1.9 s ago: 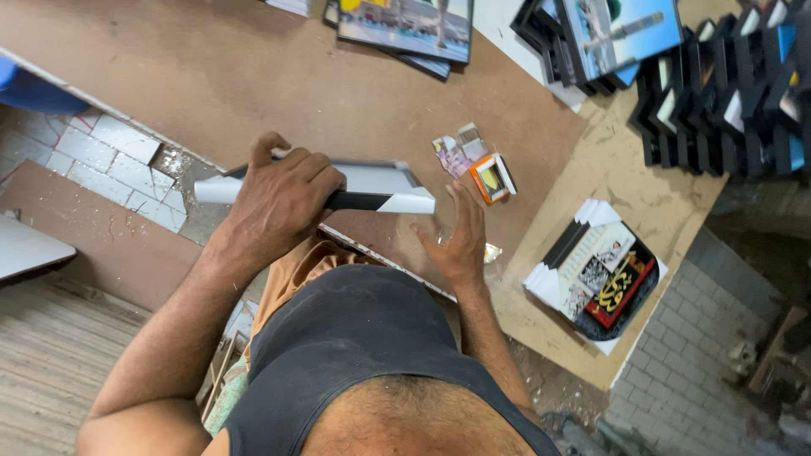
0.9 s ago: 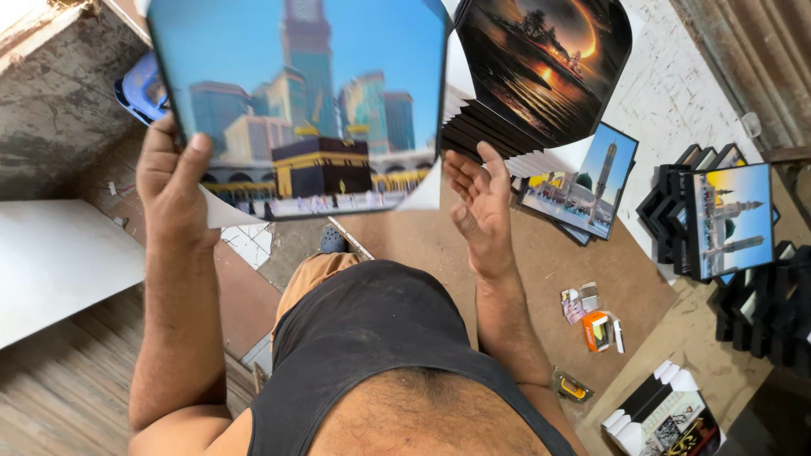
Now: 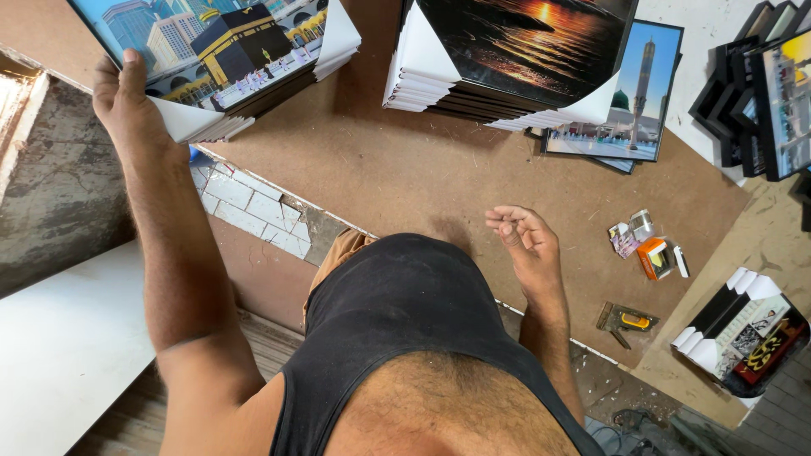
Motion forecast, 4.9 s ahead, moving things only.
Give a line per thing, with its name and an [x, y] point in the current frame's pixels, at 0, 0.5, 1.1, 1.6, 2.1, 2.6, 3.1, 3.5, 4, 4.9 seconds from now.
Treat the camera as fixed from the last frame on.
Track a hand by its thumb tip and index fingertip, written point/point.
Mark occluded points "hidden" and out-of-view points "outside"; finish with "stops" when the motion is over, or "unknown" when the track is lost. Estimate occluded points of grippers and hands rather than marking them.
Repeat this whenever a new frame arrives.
framed Kaaba and clock tower picture: [215, 44] [605, 84] [605, 84] [605, 84] [605, 84] [605, 84] [605, 84] [605, 84] hidden hidden
framed green-domed mosque picture: [791, 101] hidden hidden hidden hidden hidden hidden hidden hidden [696, 145]
left hand: [129, 56]/[127, 49] [200, 46]/outside unknown
right hand: [503, 226]/[498, 211] [442, 194]/[450, 176] [424, 159]/[470, 134] [362, 87]/[411, 49] [380, 76]/[438, 40] [386, 71]/[457, 38] [406, 84]/[477, 65] [476, 258]/[482, 253] [613, 253]/[608, 247] [686, 234]/[673, 222]

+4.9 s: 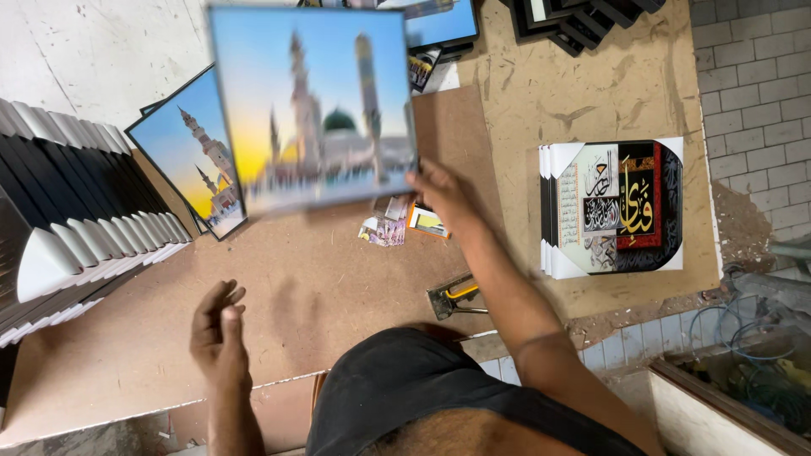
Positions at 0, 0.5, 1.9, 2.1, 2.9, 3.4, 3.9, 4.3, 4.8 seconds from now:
framed green-domed mosque picture: [313, 108] [231, 175] [262, 248] stops
framed green-domed mosque picture: [437, 19] [437, 19] [283, 132] [233, 270] [303, 436] outside outside outside [264, 455]
white paper corner protector: hidden hidden hidden hidden hidden hidden [324, 372] [307, 407] [314, 418]
left hand: [236, 303]/[225, 283] [224, 306]/[220, 283] [199, 330]/[217, 303] [153, 335]/[204, 312] [261, 412]/[245, 399] [256, 423]/[241, 412] [316, 425]/[261, 419] [298, 427]/outside [306, 444]/[283, 446]
right hand: [411, 176]/[397, 170] [349, 201]/[340, 197] [370, 209]/[350, 201] [371, 306]/[357, 287] [380, 247]/[387, 228] [396, 233]/[397, 230] [354, 383]/[352, 363] [347, 377]/[338, 371] [330, 406]/[325, 391]

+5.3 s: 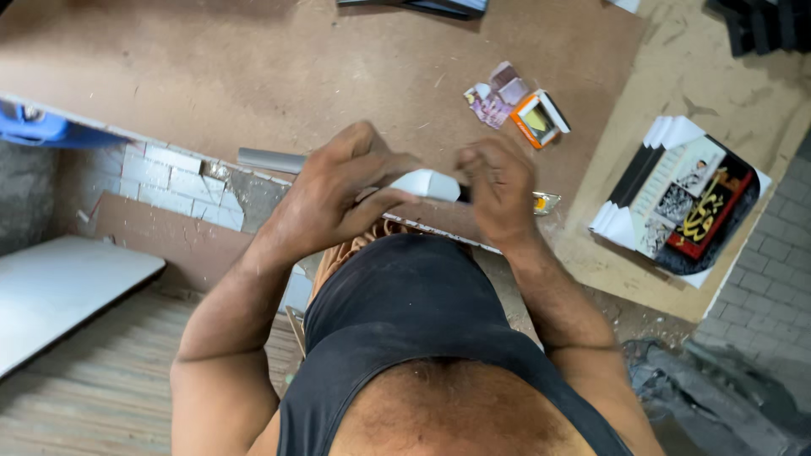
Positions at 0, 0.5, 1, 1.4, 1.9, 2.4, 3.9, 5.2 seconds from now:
framed green-domed mosque picture: [355, 177] [312, 123] [317, 131] [319, 135] [334, 121] [379, 189] [361, 176] [361, 117]
white paper corner protector: [424, 186] [406, 160] [424, 165] [429, 166] [432, 165] [501, 161] hidden hidden
white paper corner protector: hidden hidden hidden hidden hidden hidden [425, 185] [458, 160]
metal staple gun with yellow grip: [542, 203] [496, 194] [448, 181] [444, 182] [510, 186] [510, 186] hidden [464, 183]
left hand: [415, 205]/[422, 165] [411, 177]/[406, 167] [421, 183]/[414, 171] [429, 187]/[421, 175] [319, 207]/[322, 206] [363, 202]/[374, 182] [423, 205]/[418, 146] [456, 182]/[448, 170]
right hand: [471, 156]/[465, 168] [493, 214]/[506, 191] [441, 191]/[461, 191] [435, 189]/[454, 190] [498, 145]/[520, 138] [523, 96]/[527, 95] [422, 155]/[414, 164] [467, 190]/[486, 192]

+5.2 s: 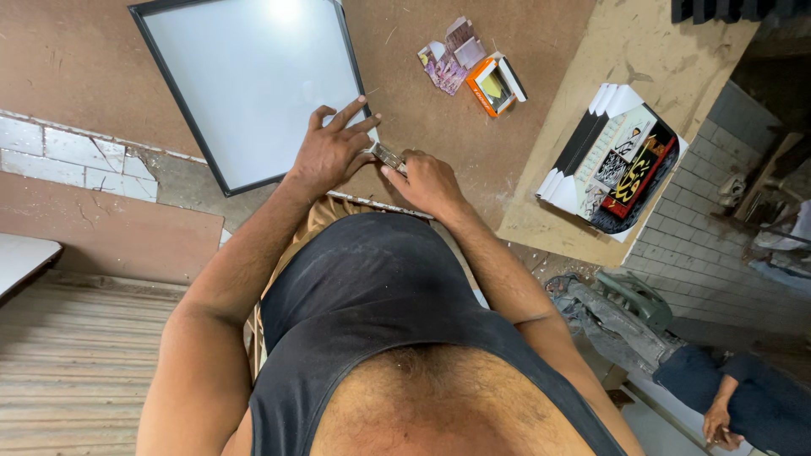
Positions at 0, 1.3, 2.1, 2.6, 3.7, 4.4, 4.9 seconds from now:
framed green-domed mosque picture: [251, 86] [301, 104] [257, 124] [254, 137] [262, 86] [270, 70] [286, 75]
white paper corner protector: hidden [351, 34] hidden hidden [134, 23] [164, 14] [183, 5]
white paper corner protector: [373, 136] [456, 111] hidden hidden outside outside outside
white paper corner protector: hidden hidden [365, 100] [346, 124] [381, 133] [383, 134] [396, 139]
metal staple gun with yellow grip: [389, 158] [436, 162] [436, 162] hidden [429, 160] [398, 157] [429, 167]
left hand: [372, 160]/[363, 147] [254, 180]/[266, 170] [331, 127]/[289, 56] [320, 151]/[295, 133] [369, 150]/[368, 143] [376, 153]/[370, 141] [368, 165]/[377, 135]
right hand: [385, 169]/[407, 170] [460, 66]/[461, 66] [386, 124]/[396, 104] [358, 152]/[373, 108] [426, 189]/[436, 156] [390, 164]/[411, 168] [418, 169]/[442, 168]

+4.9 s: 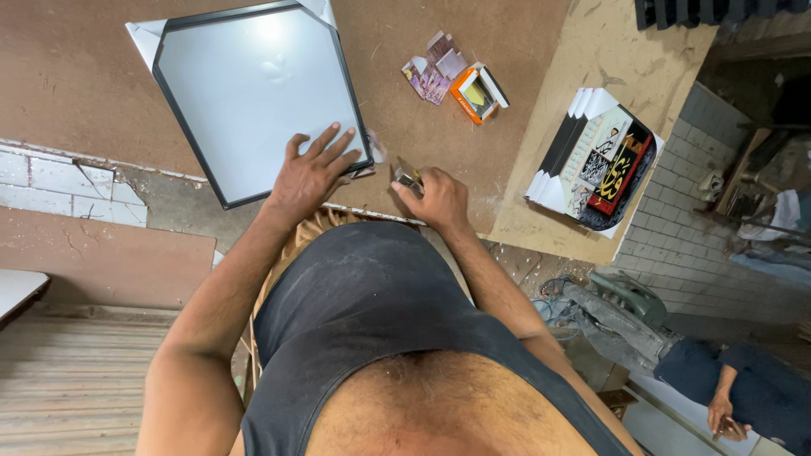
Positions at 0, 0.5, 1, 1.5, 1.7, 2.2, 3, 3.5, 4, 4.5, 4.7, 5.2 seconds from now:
framed green-domed mosque picture: [257, 101] [309, 64] stops
white paper corner protector: [144, 38] outside outside outside outside outside hidden hidden hidden hidden hidden hidden
white paper corner protector: [321, 10] outside outside outside outside outside hidden hidden hidden hidden hidden hidden
white paper corner protector: [373, 152] [354, 148] [336, 145] [316, 141] stops
metal staple gun with yellow grip: [408, 179] [393, 166] [378, 127] [320, 127] [301, 155] [300, 178] [339, 187] [353, 175] [382, 166] [381, 171] stops
yellow paper slip: [475, 95] [475, 95] [475, 95] [475, 95] [475, 95] [475, 95] [425, 85] [438, 82] [451, 85] [455, 77] [449, 69] [438, 81]
strip of staples: hidden hidden hidden hidden hidden hidden hidden hidden [461, 77] [460, 96] [455, 107] [443, 131]
strip of staples: hidden hidden hidden hidden hidden hidden hidden hidden hidden hidden [456, 83] [436, 93]
left hand: [346, 183]/[353, 153] [394, 186]/[389, 152] [434, 148]/[422, 118] [366, 130]/[339, 99] [337, 158]/[308, 130] [323, 180]/[299, 154] [354, 192]/[330, 166] [373, 189]/[350, 160] [396, 185]/[381, 152] [397, 190]/[385, 160] stops
right hand: [397, 185]/[420, 182] [422, 168]/[423, 164] [468, 189]/[473, 169] [491, 162]/[479, 160] [467, 112]/[464, 103] [432, 89]/[417, 71] [434, 85]/[432, 73] [455, 84]/[459, 69] [479, 73]/[480, 55] [478, 72]/[479, 59] [475, 76]/[478, 64] [461, 97]/[464, 89]

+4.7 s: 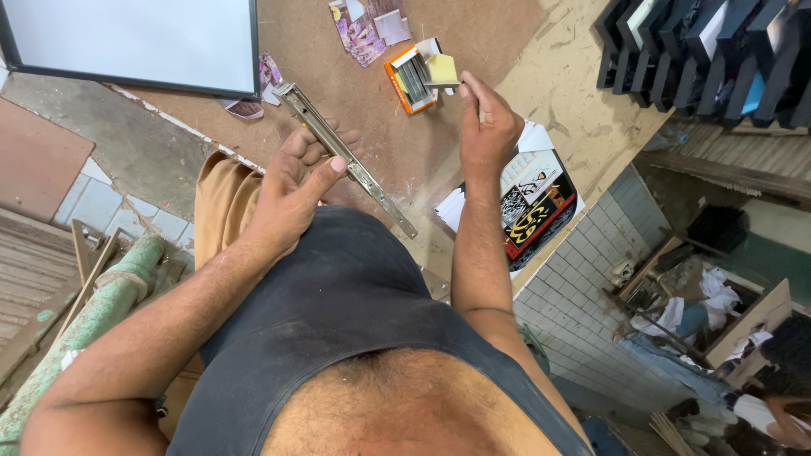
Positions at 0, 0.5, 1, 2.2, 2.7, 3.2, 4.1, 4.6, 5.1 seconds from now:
framed green-domed mosque picture: [133, 35] [133, 35] [133, 35] [133, 35] [133, 35] [133, 35] outside outside outside
white paper corner protector: [265, 84] [265, 84] [265, 84] [265, 84] [265, 84] [265, 84] [265, 84] [290, 89] [269, 83]
metal staple gun with yellow grip: [329, 143] [329, 143] [326, 142] [337, 156] [313, 141] [372, 173] [353, 120] [340, 146] [340, 146]
yellow paper slip: [441, 68] [425, 73] [425, 73] [425, 73] [425, 73] [425, 73] hidden hidden hidden
strip of staples: [430, 111] [409, 130] [410, 132] hidden hidden hidden hidden hidden hidden
strip of staples: [442, 85] [418, 87] [420, 79] [420, 79] [420, 79] [420, 79] [420, 79] hidden hidden
left hand: [338, 164]/[338, 127] [337, 163]/[334, 126] [336, 165]/[333, 128] [360, 189]/[363, 150] [348, 155]/[336, 112] [396, 209]/[409, 170] [264, 102]/[259, 82] [256, 92]/[248, 82] [249, 93]/[254, 58]
right hand: [462, 90]/[468, 80] [439, 105]/[446, 100] [406, 140]/[420, 121] [341, 149]/[340, 84] [525, 187]/[453, 123] [469, 124]/[406, 103] [342, 136]/[361, 132] [278, 99]/[299, 98] [253, 101]/[258, 88]

